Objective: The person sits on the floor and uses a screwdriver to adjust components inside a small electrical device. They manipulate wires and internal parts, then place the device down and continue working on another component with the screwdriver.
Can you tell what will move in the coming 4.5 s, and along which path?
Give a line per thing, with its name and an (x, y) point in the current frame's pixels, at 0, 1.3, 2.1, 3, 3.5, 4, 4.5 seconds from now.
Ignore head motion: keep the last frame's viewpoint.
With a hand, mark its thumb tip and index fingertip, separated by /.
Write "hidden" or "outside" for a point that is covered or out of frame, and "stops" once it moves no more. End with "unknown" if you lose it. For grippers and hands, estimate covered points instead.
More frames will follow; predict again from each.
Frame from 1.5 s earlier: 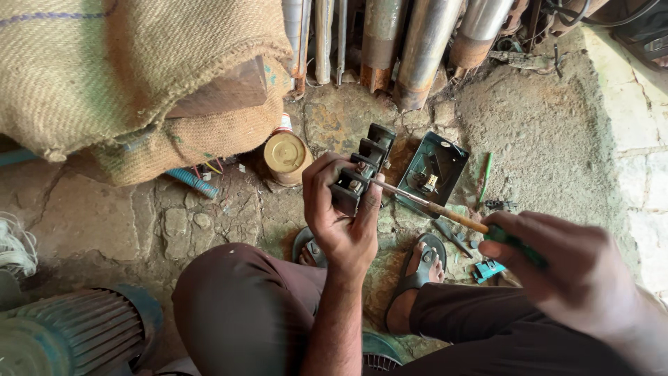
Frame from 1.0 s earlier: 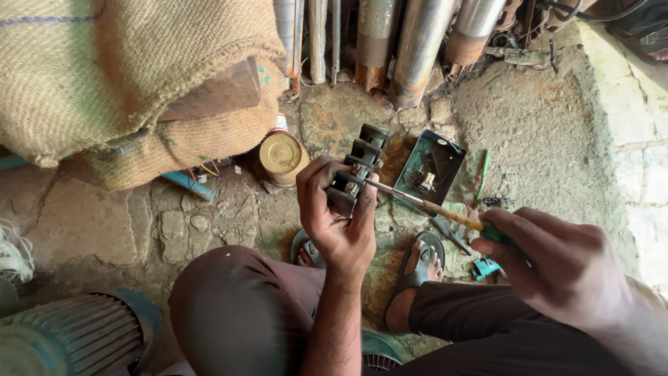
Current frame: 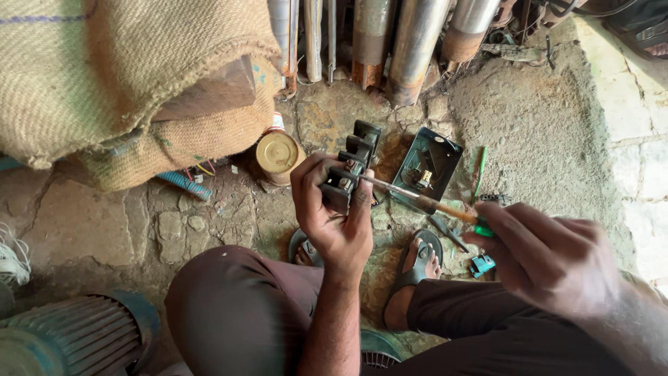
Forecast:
black terminal block: (351, 165) (350, 171) (323, 158) (341, 150) (355, 157) (404, 159) (415, 172)
green-handled screwdriver: (449, 210) (441, 213) (397, 157) (444, 162) (473, 165) (526, 128) (501, 134)
small metal contact strip: hidden hidden hidden hidden hidden (458, 163) (446, 172)
left hand: (369, 178)/(341, 164) (366, 183)/(339, 166) (341, 169)/(315, 167) (362, 168)/(316, 151) (387, 177)/(335, 146) (423, 202)/(401, 160) (428, 208)/(410, 174)
right hand: (478, 240)/(484, 212) (473, 245)/(468, 221) (397, 182)/(414, 180) (383, 224)/(392, 219) (427, 168)/(426, 168) (492, 175)/(479, 158) (467, 176)/(482, 146)

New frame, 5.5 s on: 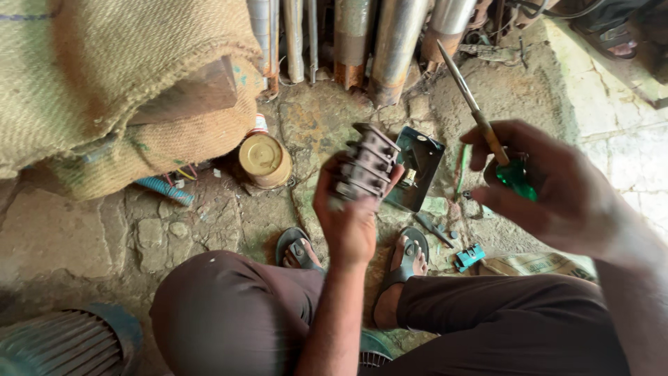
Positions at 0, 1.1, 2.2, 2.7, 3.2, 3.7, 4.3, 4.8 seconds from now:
black terminal block: (366, 164) (355, 165) (351, 162) (351, 162) (350, 163) (339, 165) (327, 167) (327, 171)
green-handled screwdriver: (486, 131) (457, 179) (448, 186) (450, 179) (449, 185) (446, 188) (434, 183) (430, 188)
left hand: (371, 196)/(357, 153) (349, 198)/(338, 147) (351, 196)/(339, 153) (353, 197)/(343, 156) (352, 196)/(344, 155) (353, 182)/(337, 159) (342, 180)/(324, 160) (341, 184)/(325, 162)
right hand: (475, 193)/(465, 145) (493, 204)/(471, 173) (480, 215)/(500, 198) (485, 211)/(505, 197) (478, 212)/(493, 198) (476, 218)/(486, 204) (470, 212)/(480, 188) (466, 216)/(476, 194)

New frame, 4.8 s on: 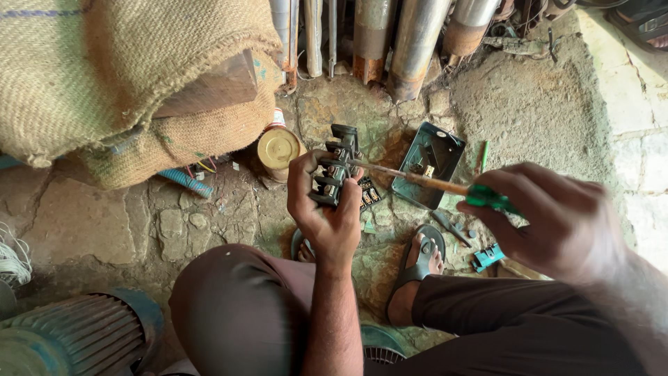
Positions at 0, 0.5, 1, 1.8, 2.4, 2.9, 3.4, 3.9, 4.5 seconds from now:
black terminal block: (335, 165) (338, 167) (335, 166) (308, 165) (314, 161) (349, 162) (387, 171) (413, 180) (421, 186)
green-handled screwdriver: (438, 184) (441, 185) (441, 186) (448, 113) hidden hidden (470, 90) (522, 120) (520, 128)
small metal contact strip: hidden hidden hidden hidden hidden hidden (446, 132) (448, 160) (444, 168)
left hand: (349, 179)/(333, 157) (349, 181)/(331, 157) (349, 181)/(331, 163) (327, 174)/(303, 161) (334, 174)/(310, 157) (365, 173)/(340, 153) (403, 179)/(379, 158) (429, 199)/(410, 178) (437, 209)/(427, 168)
right hand: (474, 212)/(484, 190) (481, 212)/(488, 187) (472, 213)/(476, 190) (458, 140)/(463, 135) (395, 229)/(400, 227) (397, 234)/(398, 232) (460, 132)/(457, 127) (474, 171)/(469, 159) (459, 181)/(465, 171)

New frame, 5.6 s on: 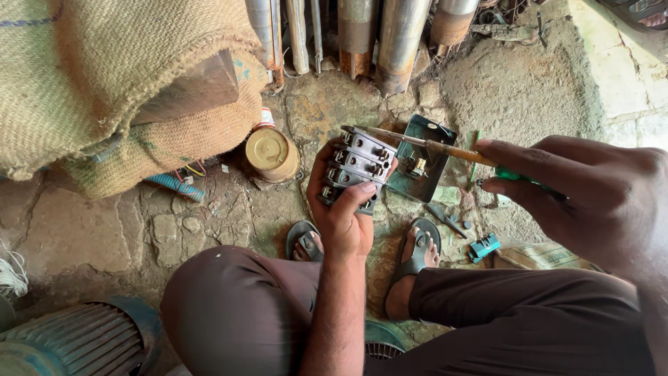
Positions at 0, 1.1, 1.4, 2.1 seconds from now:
black terminal block: (358, 169) (350, 172) (350, 171) (308, 175)
green-handled screwdriver: (464, 155) (463, 166) (469, 171) (421, 176)
left hand: (365, 187)/(345, 140) (364, 186)/(343, 146) (363, 187)/(339, 145) (319, 188)/(331, 186)
right hand: (492, 187)/(484, 154) (502, 191)/(516, 165) (490, 195)/(504, 173) (446, 200)/(451, 191)

